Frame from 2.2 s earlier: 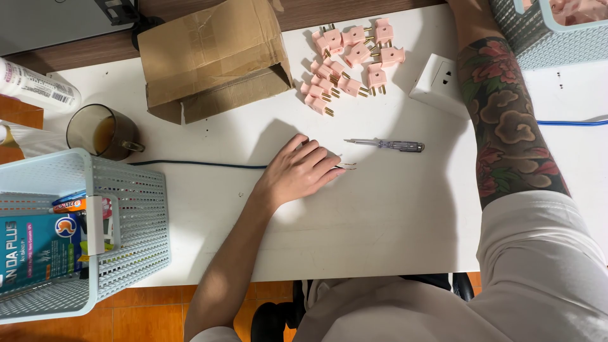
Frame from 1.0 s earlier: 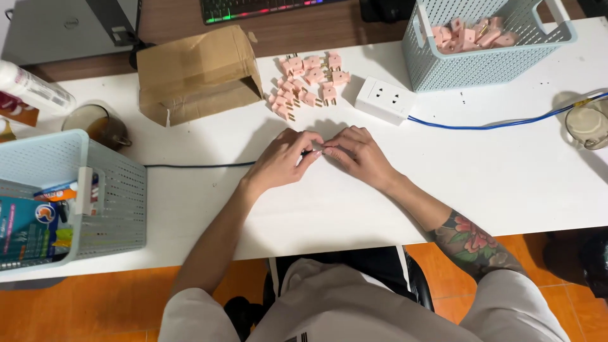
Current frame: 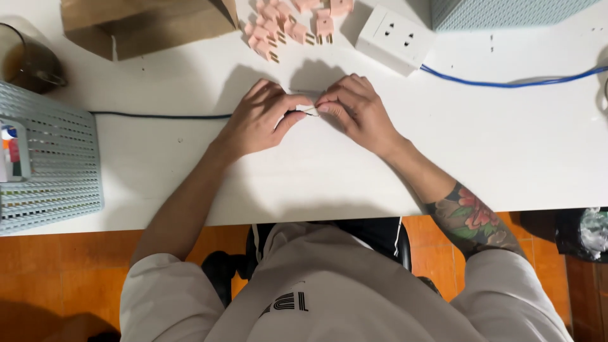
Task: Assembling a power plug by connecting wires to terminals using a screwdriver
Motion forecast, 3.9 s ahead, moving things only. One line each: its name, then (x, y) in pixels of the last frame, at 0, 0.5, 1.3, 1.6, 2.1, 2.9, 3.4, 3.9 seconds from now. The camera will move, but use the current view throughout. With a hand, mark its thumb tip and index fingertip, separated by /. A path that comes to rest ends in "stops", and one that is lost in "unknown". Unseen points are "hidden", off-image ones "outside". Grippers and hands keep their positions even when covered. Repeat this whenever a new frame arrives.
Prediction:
dark blue cable with stripped ends: (201, 117) (199, 118) (201, 118) (198, 119) (194, 121) (196, 121) (187, 127) (183, 126)
left hand: (303, 115)/(308, 101) (299, 105)/(299, 96) (301, 108)/(301, 99) (302, 109)/(303, 97) (302, 112)/(305, 98) (300, 109)/(303, 96) (284, 104)/(292, 92) (266, 70)/(267, 46)
right hand: (317, 110)/(317, 105) (330, 96)/(324, 85) (323, 104)/(320, 95) (322, 103)/(320, 98) (323, 108)/(323, 103) (316, 112)/(316, 108) (321, 106)/(324, 91) (333, 97)/(341, 87)

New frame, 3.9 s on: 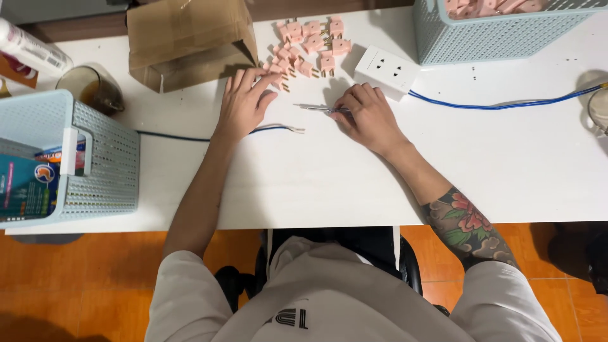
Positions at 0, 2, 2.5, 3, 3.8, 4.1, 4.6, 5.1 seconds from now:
clear-handled screwdriver: (325, 108) (325, 108) (325, 108) (325, 108) (327, 115) (328, 117) (362, 80) (346, 94)
pink two-pin plug body: (277, 83) (270, 85) (268, 87) (259, 79) (255, 82) (292, 107) (309, 109) (316, 110)
left hand: (276, 94)/(278, 75) (278, 93)/(275, 78) (275, 96)/(272, 82) (264, 85)/(258, 73) (262, 85)/(257, 68) (297, 111)/(299, 100) (311, 118)/(319, 103) (318, 125)/(317, 101)

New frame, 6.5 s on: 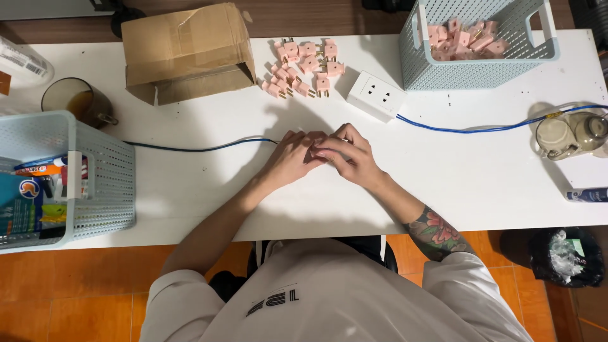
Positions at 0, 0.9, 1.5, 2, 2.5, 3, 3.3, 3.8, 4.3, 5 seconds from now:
clear-handled screwdriver: (317, 150) (316, 155) (321, 150) (316, 149) (318, 139) (330, 143) (330, 147) (335, 143) (355, 124) (355, 120)
pink two-pin plug body: (314, 154) hidden hidden hidden hidden (318, 156) (318, 157) (325, 153) (328, 149) (312, 135)
left hand: (327, 161)/(321, 140) (328, 164)/(322, 144) (328, 161)/(317, 154) (322, 168)/(316, 160) (310, 158)/(310, 146) (330, 162)/(318, 150) (331, 161)/(321, 150) (329, 160)/(317, 152) (333, 158)/(323, 150) (309, 125)/(318, 119)
right hand: (323, 151)/(320, 144) (322, 154)/(316, 141) (323, 151)/(318, 135) (315, 152)/(314, 139) (317, 145)/(305, 128) (323, 150)/(320, 131) (325, 150)/(321, 134) (329, 144)/(325, 124) (354, 122)/(362, 99) (352, 122)/(347, 99)

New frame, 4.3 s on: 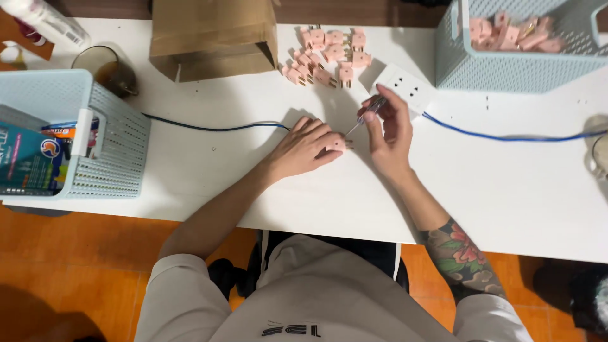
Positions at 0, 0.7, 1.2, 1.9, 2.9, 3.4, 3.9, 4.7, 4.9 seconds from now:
clear-handled screwdriver: (367, 115) (369, 112) (362, 159) (356, 157) (337, 152) (344, 155) (329, 144) (368, 132) (358, 142)
pink two-pin plug body: (337, 144) (322, 126) (302, 105) (303, 107) (301, 106) (300, 106) (307, 112) (297, 103) (299, 104)
tiny metal nut: hidden (334, 147) (333, 149) (328, 145) hidden hidden hidden (337, 134) (336, 133)
left hand: (342, 155)/(332, 146) (319, 115)/(330, 110) (290, 92)/(301, 88) (291, 93)/(302, 90) (290, 93)/(301, 89) (289, 94)/(300, 93) (298, 98)/(309, 98) (288, 92)/(298, 90) (288, 92)/(297, 90)
right hand: (367, 113)/(378, 88) (366, 115)/(363, 89) (340, 156)/(336, 155) (339, 160)/(330, 153) (324, 151)/(316, 143) (332, 153)/(319, 144) (316, 141)/(312, 134) (351, 131)/(346, 125) (343, 140)/(337, 136)

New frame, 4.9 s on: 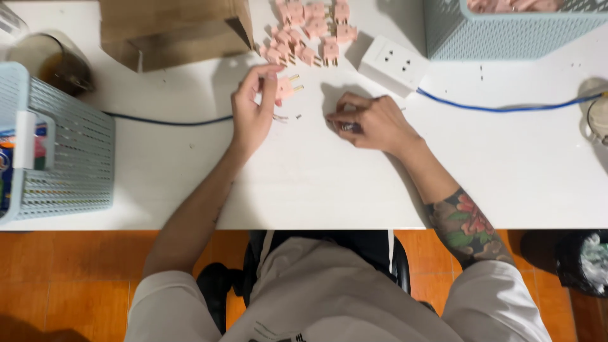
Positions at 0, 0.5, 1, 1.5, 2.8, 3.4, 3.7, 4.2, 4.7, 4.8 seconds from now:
clear-handled screwdriver: (351, 125) (346, 131) (344, 131) (348, 128) (352, 123) (344, 137) (343, 132) (359, 116) (366, 105) (367, 108)
pink two-pin plug body: (284, 87) (288, 90) (286, 90) (286, 89) (304, 108) (318, 134) (320, 138) stops
pink plug cover: hidden hidden hidden hidden hidden hidden (321, 135) (336, 119) (347, 107) (346, 108)
left hand: (271, 75)/(281, 72) (274, 77)/(285, 72) (275, 75)/(286, 70) (274, 77)/(284, 76) (294, 92)/(305, 86) (313, 114)/(315, 101) (320, 147)/(323, 114) (317, 145)/(320, 105) (328, 146)/(325, 128) (329, 147)/(325, 131)
right hand: (334, 124)/(328, 120) (327, 133)/(324, 127) (327, 128)/(321, 122) (331, 122)/(320, 114) (319, 127)/(318, 99) (324, 144)/(324, 126) (326, 148)/(327, 129) (339, 134)/(337, 115) (354, 119)/(351, 101) (353, 120)/(349, 100)

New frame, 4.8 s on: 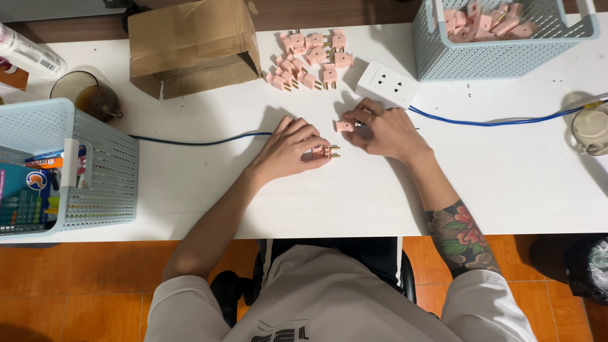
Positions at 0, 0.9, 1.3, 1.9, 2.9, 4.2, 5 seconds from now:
clear-handled screwdriver: (363, 124) (360, 111) (350, 112) (342, 123) (342, 129) (345, 124) (333, 134)
left hand: (329, 160)/(325, 146) (328, 159)/(325, 148) (330, 159)/(328, 147) (332, 157)/(328, 145) (332, 152)/(326, 140) (331, 147)/(324, 141) (329, 152)/(322, 141)
right hand: (350, 135)/(346, 117) (344, 116)/(345, 96) (343, 121)/(346, 96) (344, 122)/(343, 100) (341, 130)/(336, 110) (351, 123)/(346, 102) (330, 138)/(327, 118)

